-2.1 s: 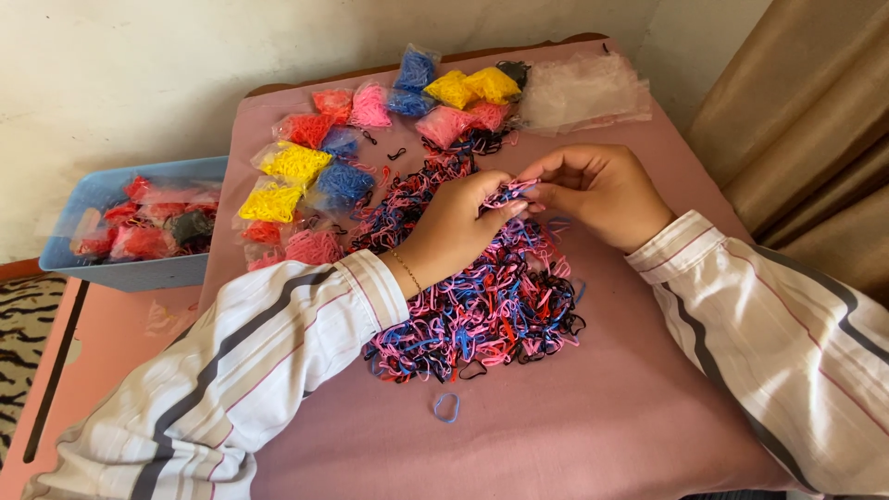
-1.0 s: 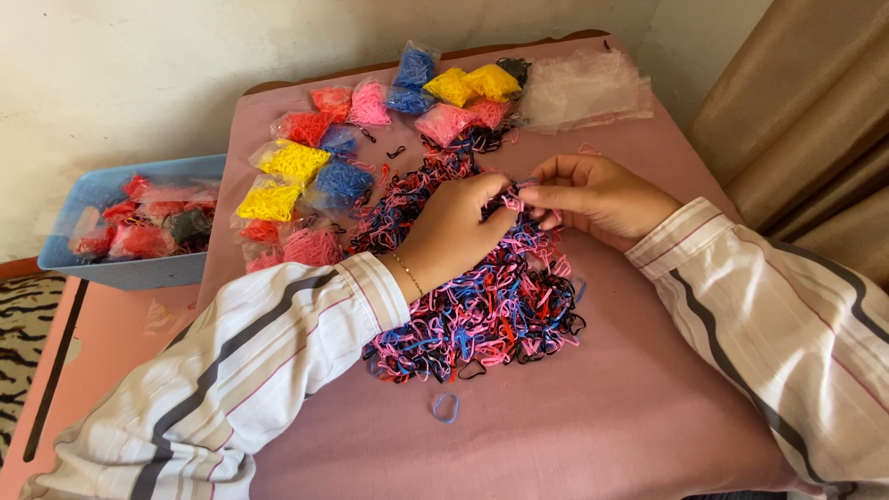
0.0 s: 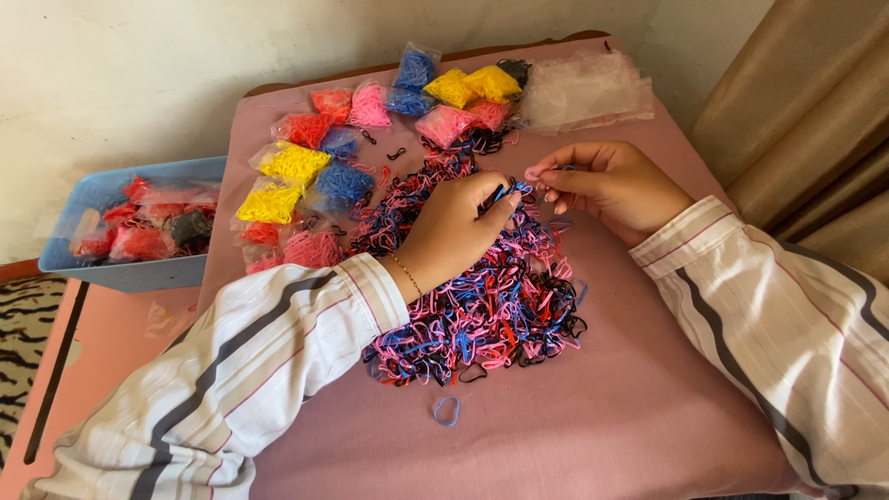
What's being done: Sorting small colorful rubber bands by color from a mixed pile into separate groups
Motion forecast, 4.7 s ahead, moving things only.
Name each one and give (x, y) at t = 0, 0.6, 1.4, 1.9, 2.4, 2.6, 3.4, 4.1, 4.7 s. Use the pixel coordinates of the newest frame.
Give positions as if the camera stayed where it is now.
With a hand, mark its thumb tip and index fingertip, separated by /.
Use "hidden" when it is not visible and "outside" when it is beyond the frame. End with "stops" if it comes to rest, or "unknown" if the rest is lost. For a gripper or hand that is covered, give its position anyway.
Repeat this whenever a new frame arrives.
pile of mixed rubber bands: (479, 296) (479, 296) (479, 296) (479, 296) (479, 296) (479, 296) (479, 296) (479, 296) (482, 322)
small bunch of pink rubber bands: (542, 183) (577, 171) (580, 174) (578, 172) (575, 169) (574, 168) (583, 155) stops
left hand: (513, 193)/(511, 215) (514, 194)/(509, 217) (514, 193)/(515, 214) (504, 185)/(507, 204) (485, 191)/(506, 192) (483, 193)/(508, 196) (483, 192)/(506, 180) (489, 156)/(504, 148) (535, 307)/(521, 232)
right hand: (541, 177)/(533, 172) (585, 154)/(572, 140) (596, 150)/(590, 133) (545, 214)/(525, 178) (574, 179)/(543, 173) (590, 168)/(582, 163) (585, 158)/(575, 143) (508, 242)/(496, 230) (544, 200)/(527, 199)

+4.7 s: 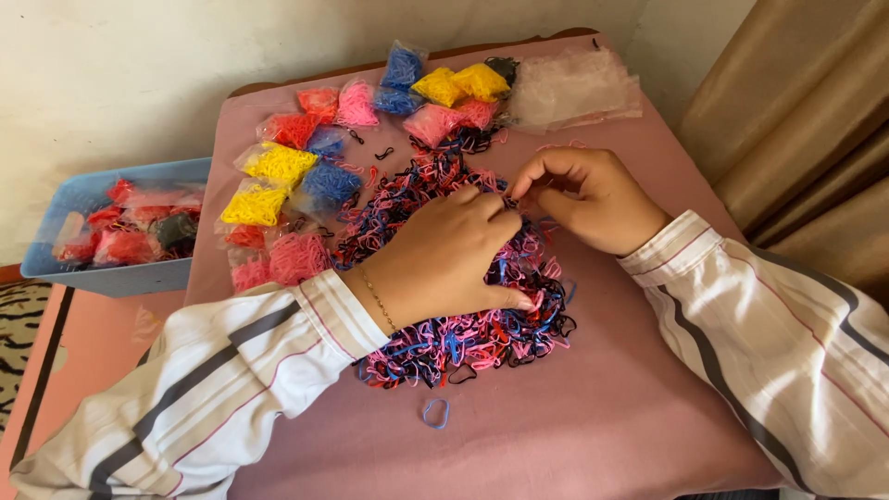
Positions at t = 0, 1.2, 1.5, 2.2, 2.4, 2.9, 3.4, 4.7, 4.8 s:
pile of mixed rubber bands: (469, 322) (455, 291) stops
few pink rubber bands: hidden (485, 212) (486, 212) (514, 189) (512, 194) (522, 184) (515, 179) (553, 146) (565, 139)
left hand: (524, 306)/(509, 231) (483, 209)/(499, 187) (487, 205)/(496, 187) (477, 209)/(488, 192) (496, 214)/(506, 201) (497, 213)/(499, 216) (495, 216)/(496, 219) (487, 225)/(490, 223) (486, 224)/(490, 223)
right hand: (532, 199)/(516, 198) (512, 228)/(506, 200) (508, 232)/(500, 203) (511, 196)/(500, 186) (508, 205)/(501, 185) (509, 196)/(504, 185) (522, 178)/(514, 169) (559, 143)/(560, 140) (575, 138)/(577, 130)

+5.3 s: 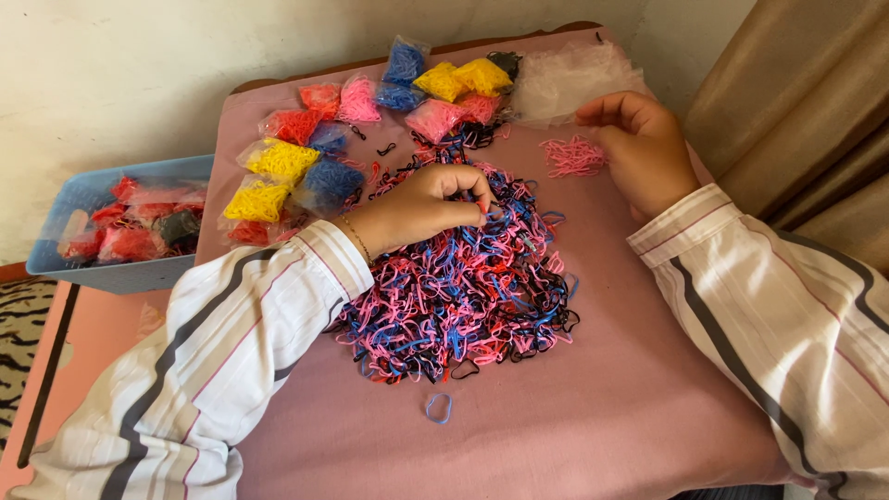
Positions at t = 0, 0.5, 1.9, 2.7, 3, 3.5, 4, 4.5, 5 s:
pile of mixed rubber bands: (456, 286) (456, 289) (456, 290) (462, 311) (476, 301) (470, 295) (455, 293) (460, 283) (463, 283)
left hand: (482, 216)/(486, 217) (456, 195)/(491, 190) (479, 210)/(497, 203) (506, 241)/(477, 239) (473, 310)/(447, 227) (404, 277)/(448, 250) (464, 235)/(485, 201) (390, 348)/(388, 264) (391, 269)/(391, 262)
right hand: (588, 133)/(583, 113) (523, 244)/(505, 220) (511, 233)/(504, 218) (503, 245)/(492, 233) (505, 234)/(489, 224) (499, 236)/(490, 234) (505, 211)/(495, 202) (500, 243)/(484, 228) (498, 240)/(485, 227)

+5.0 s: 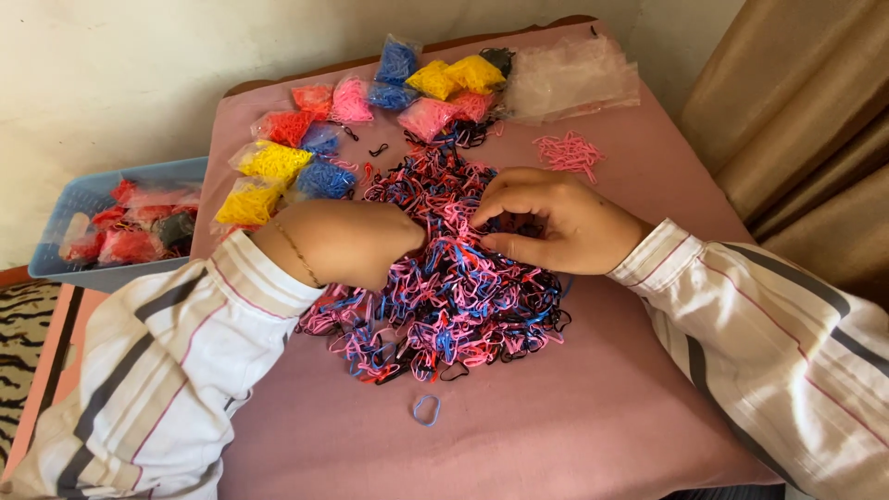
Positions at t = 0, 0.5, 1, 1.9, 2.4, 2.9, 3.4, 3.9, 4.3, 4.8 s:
left hand: (379, 270)/(379, 263) (443, 209)/(447, 191) (471, 206)/(473, 188) (465, 192)/(471, 188) (454, 203)/(482, 186) (461, 201)/(482, 189) (447, 221)/(484, 193) (455, 216)/(485, 189) (456, 215)/(491, 174) (467, 217)/(489, 173)
right hand: (484, 240)/(470, 227) (489, 251)/(483, 223) (511, 217)/(492, 185) (495, 193)/(494, 173) (504, 174)/(502, 156) (472, 219)/(459, 195) (481, 231)/(473, 214) (493, 201)/(479, 192) (492, 222)/(447, 200) (482, 220)/(457, 213)

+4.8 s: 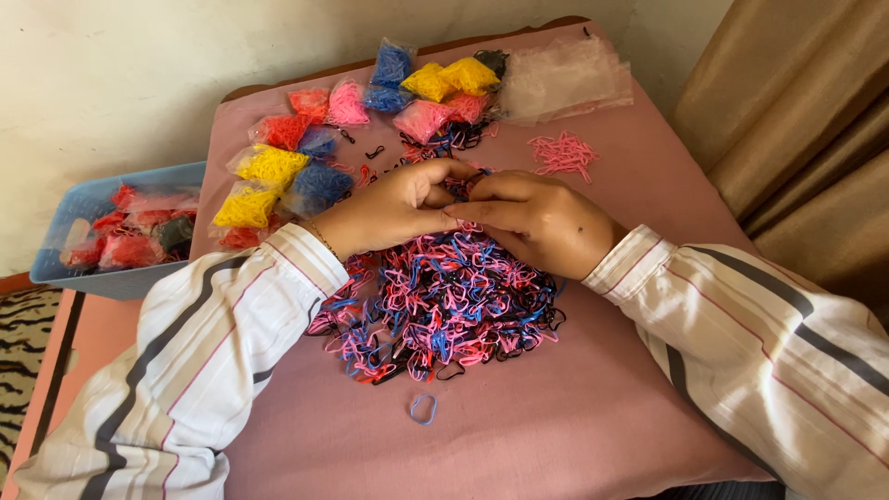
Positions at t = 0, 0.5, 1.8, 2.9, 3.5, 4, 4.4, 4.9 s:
small bunch of pink rubber bands: (564, 154) (564, 154) (564, 154) (543, 168) (552, 155) (563, 141) stops
few pink rubber bands: hidden (473, 214) (492, 184) (530, 163) hidden hidden hidden hidden
left hand: (464, 218)/(485, 174) (457, 225)/(475, 174) (468, 188)/(459, 223) (463, 190)/(478, 200) (463, 189)/(478, 201) (461, 184)/(452, 219) (456, 192)/(443, 221) (481, 234)/(493, 194)
right hand: (477, 220)/(452, 214) (470, 219)/(460, 203) (490, 195)/(478, 185) (533, 181)/(525, 170) (539, 181)/(515, 171) (527, 212)/(514, 194) (510, 205)/(504, 200) (518, 192)/(502, 190)

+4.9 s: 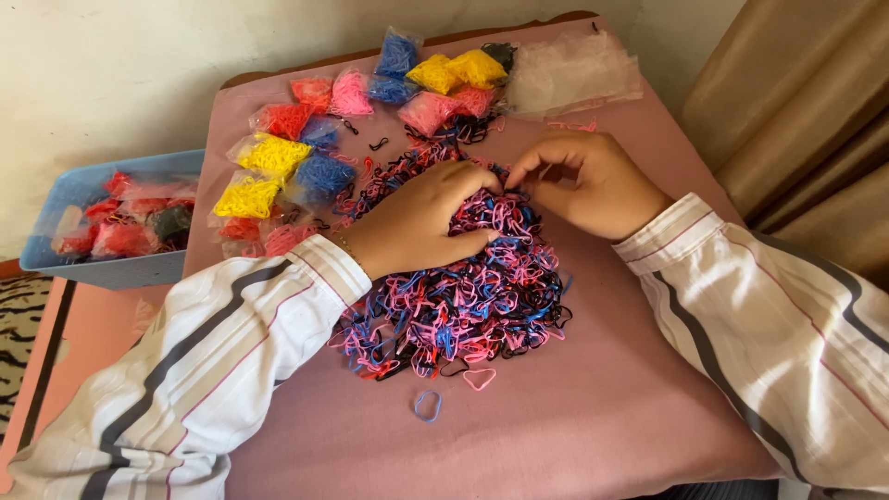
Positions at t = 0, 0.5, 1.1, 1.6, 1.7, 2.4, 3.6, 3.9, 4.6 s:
left hand: (487, 230)/(500, 189) (477, 220)/(489, 165) (460, 202)/(490, 159) (455, 202)/(487, 162) (477, 207)/(490, 168) (479, 206)/(487, 181) (467, 190)/(483, 174) (460, 193)/(482, 175) (478, 195)/(490, 178)
right hand: (524, 188)/(509, 186) (495, 214)/(490, 201) (504, 191)/(484, 171) (510, 216)/(494, 193) (501, 216)/(491, 203) (503, 192)/(494, 182) (511, 179)/(501, 166) (511, 198)/(494, 185) (506, 187)/(499, 173)

